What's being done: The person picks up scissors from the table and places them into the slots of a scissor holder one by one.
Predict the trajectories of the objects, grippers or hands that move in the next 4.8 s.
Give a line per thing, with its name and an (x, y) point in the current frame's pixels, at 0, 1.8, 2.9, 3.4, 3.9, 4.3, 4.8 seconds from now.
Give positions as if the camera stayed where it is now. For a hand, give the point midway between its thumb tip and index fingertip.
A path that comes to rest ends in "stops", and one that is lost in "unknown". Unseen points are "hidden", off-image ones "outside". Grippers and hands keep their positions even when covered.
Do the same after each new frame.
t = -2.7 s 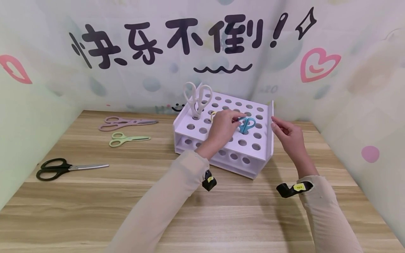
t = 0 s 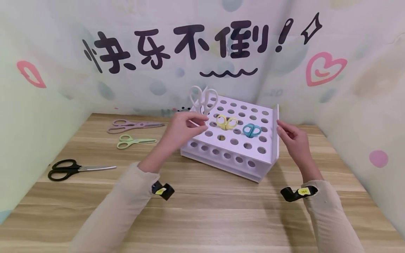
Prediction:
black-handled scissors: (76, 169) (76, 169) (74, 169) (72, 168) (67, 166) (65, 163) (67, 156)

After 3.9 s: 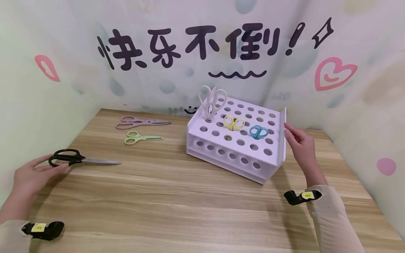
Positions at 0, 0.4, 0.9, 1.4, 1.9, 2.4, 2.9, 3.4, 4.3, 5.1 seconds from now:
black-handled scissors: (78, 159) (77, 155) (81, 149) (97, 142) (135, 129) (163, 112) (186, 102) (194, 104) (203, 117) (205, 122)
left hand: (59, 160) (57, 152) (59, 145) (78, 137) (117, 121) (148, 101) (170, 88) (183, 89) (197, 103) (200, 110)

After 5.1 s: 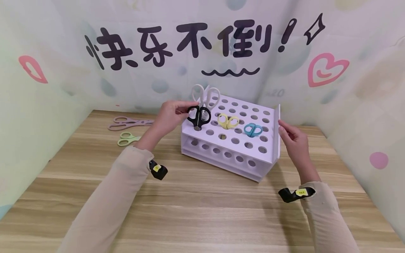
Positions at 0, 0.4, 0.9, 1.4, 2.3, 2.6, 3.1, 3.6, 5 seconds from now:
light green scissors: (132, 139) (132, 139) (132, 139) (132, 139) (132, 139) (131, 139) (133, 139) (127, 137) (133, 120)
left hand: (193, 109) (186, 104) (153, 105) (122, 123) (122, 143) (124, 143) (125, 142) (121, 140) (131, 114)

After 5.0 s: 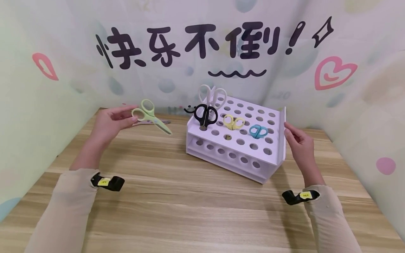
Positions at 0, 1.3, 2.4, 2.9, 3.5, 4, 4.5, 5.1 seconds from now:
light green scissors: (152, 117) (215, 112) (228, 127) (229, 134) stops
left hand: (138, 113) (204, 101) (224, 119) (227, 128) (225, 128) (225, 125) (222, 124) (208, 121)

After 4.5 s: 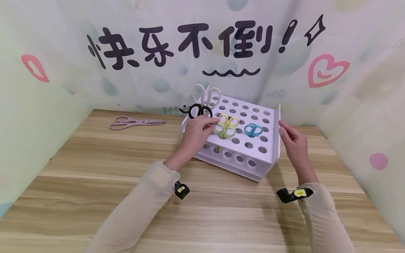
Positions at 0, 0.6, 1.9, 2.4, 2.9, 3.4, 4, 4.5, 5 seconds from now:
left hand: (217, 123) (202, 121) (114, 120) (113, 127) (115, 126) unknown

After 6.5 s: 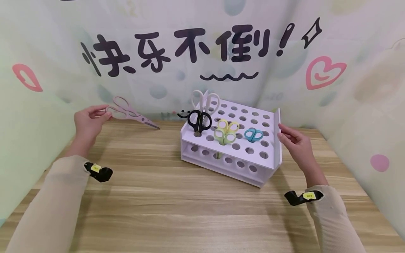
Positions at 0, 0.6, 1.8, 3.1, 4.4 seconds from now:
large dusty pink scissors: (135, 116) (141, 122) (193, 130) (246, 119) (254, 138)
left hand: (112, 109) (117, 104) (171, 98) (234, 82) (256, 109)

